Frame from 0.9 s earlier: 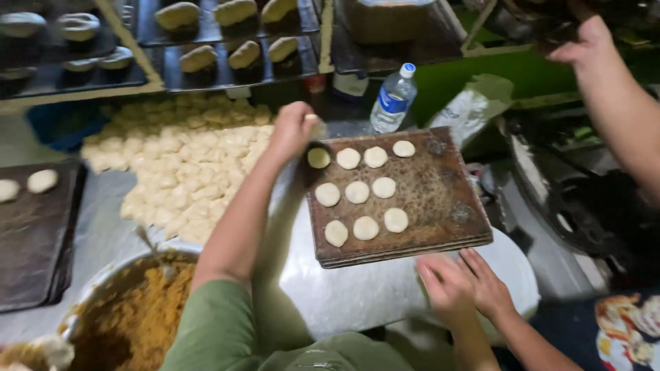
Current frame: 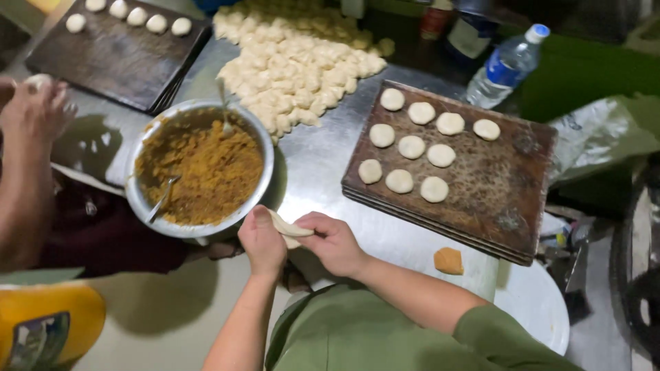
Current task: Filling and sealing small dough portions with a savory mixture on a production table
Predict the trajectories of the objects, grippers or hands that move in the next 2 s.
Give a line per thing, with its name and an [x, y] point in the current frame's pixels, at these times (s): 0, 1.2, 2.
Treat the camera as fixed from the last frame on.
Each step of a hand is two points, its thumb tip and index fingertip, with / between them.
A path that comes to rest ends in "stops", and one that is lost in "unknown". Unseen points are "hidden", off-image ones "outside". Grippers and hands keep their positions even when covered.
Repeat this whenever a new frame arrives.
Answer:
small dough portion: [289, 230] [174, 217] [283, 175]
left hand: [259, 207]/[277, 221] [175, 238]/[162, 225] [264, 176]/[269, 167]
right hand: [298, 234]/[294, 224] [173, 224]/[187, 223] [291, 180]/[280, 165]

